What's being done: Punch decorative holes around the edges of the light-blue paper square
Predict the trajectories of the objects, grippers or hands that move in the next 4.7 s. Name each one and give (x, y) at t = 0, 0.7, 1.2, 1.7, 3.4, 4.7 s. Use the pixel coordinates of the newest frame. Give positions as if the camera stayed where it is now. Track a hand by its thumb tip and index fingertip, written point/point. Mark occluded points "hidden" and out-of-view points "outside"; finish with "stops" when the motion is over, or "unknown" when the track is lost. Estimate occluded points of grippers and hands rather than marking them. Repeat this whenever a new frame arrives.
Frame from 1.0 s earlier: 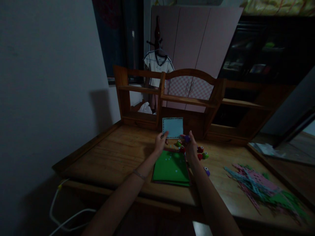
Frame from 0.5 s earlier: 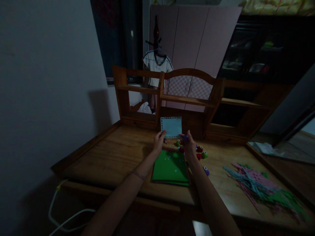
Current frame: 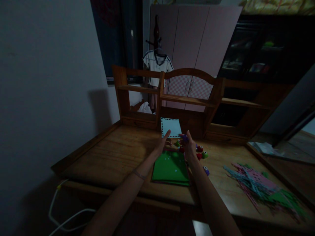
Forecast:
light-blue paper square: (171, 128) (148, 131) (160, 127) (167, 128) (169, 129) (167, 127)
green craft punch: (204, 155) (204, 155) (204, 155) (204, 155) (208, 155) (177, 137)
left hand: (170, 134)/(173, 138) (157, 132)/(158, 134) (168, 133)/(169, 136) (173, 136)/(172, 140) (174, 137)/(172, 141) (172, 134)/(170, 136)
right hand: (189, 133)/(181, 135) (177, 139)/(181, 136) (180, 137)/(178, 135) (222, 163)/(218, 156) (207, 157)/(206, 154) (176, 141)/(178, 136)

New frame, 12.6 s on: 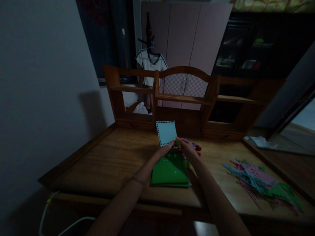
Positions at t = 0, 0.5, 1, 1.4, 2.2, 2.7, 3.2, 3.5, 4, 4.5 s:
green craft punch: (176, 143) (176, 142) (177, 142) (177, 142) (177, 143) (180, 140) (182, 137) (186, 137) (185, 137) (188, 136)
left hand: (175, 140)/(177, 141) (174, 138)/(174, 139) (173, 139)/(175, 140) (174, 139)/(176, 141) (174, 140)/(177, 142) (176, 140)/(177, 143) (170, 136)/(170, 136) (170, 135)/(170, 136) (171, 135)/(171, 141) (169, 136)/(170, 142)

